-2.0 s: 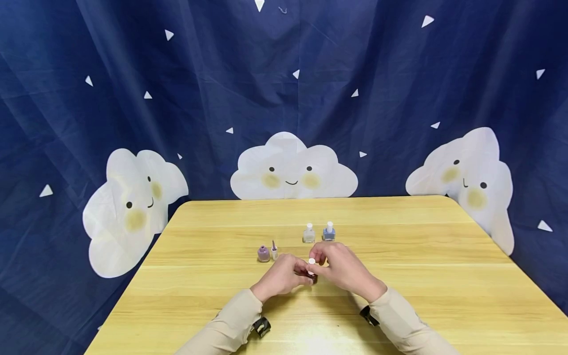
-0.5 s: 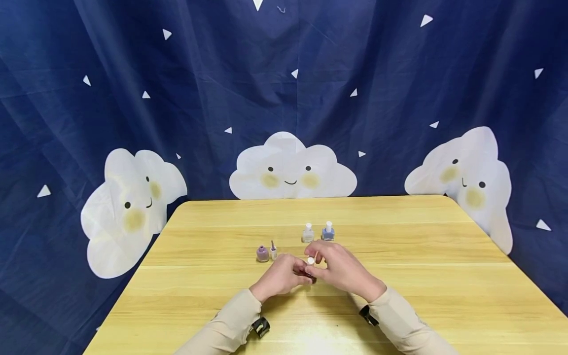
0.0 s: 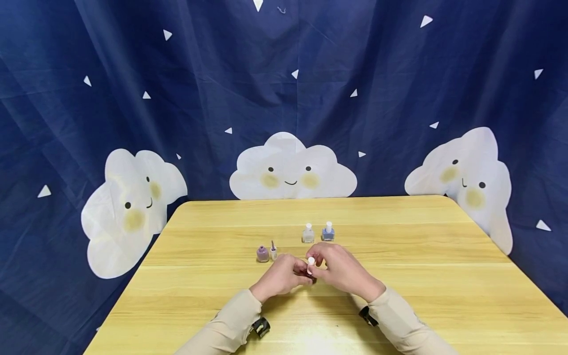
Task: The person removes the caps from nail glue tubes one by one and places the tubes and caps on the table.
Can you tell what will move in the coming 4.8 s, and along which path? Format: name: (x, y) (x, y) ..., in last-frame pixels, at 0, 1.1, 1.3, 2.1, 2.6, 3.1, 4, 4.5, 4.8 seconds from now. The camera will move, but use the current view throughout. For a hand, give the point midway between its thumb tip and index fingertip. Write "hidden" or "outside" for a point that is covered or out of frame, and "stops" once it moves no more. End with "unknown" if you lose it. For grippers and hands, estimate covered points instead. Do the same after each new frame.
white cap with dark red brush: (311, 263) (312, 263) (311, 263) (312, 263) (313, 263) (318, 259) (324, 269) stops
right hand: (307, 267) (306, 268) (307, 269) (307, 267) (306, 267) (314, 260) (327, 271) stops

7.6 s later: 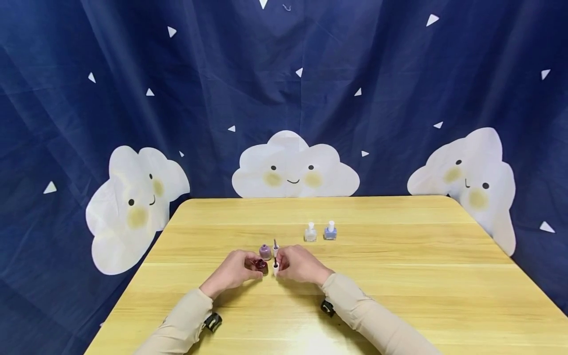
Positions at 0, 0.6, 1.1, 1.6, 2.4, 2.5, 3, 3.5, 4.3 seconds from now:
blue nail polish bottle with white cap: (330, 232) (330, 232) (330, 232) (331, 232) (332, 245) (331, 249) (326, 272) (324, 281) (324, 285)
left hand: (262, 273) (250, 266) (268, 278) (290, 287) (308, 289) (309, 289) (307, 282) (315, 285) (318, 290)
right hand: (276, 276) (306, 246) (329, 223) (329, 226) (329, 240) (329, 245) (323, 268) (321, 277) (320, 283)

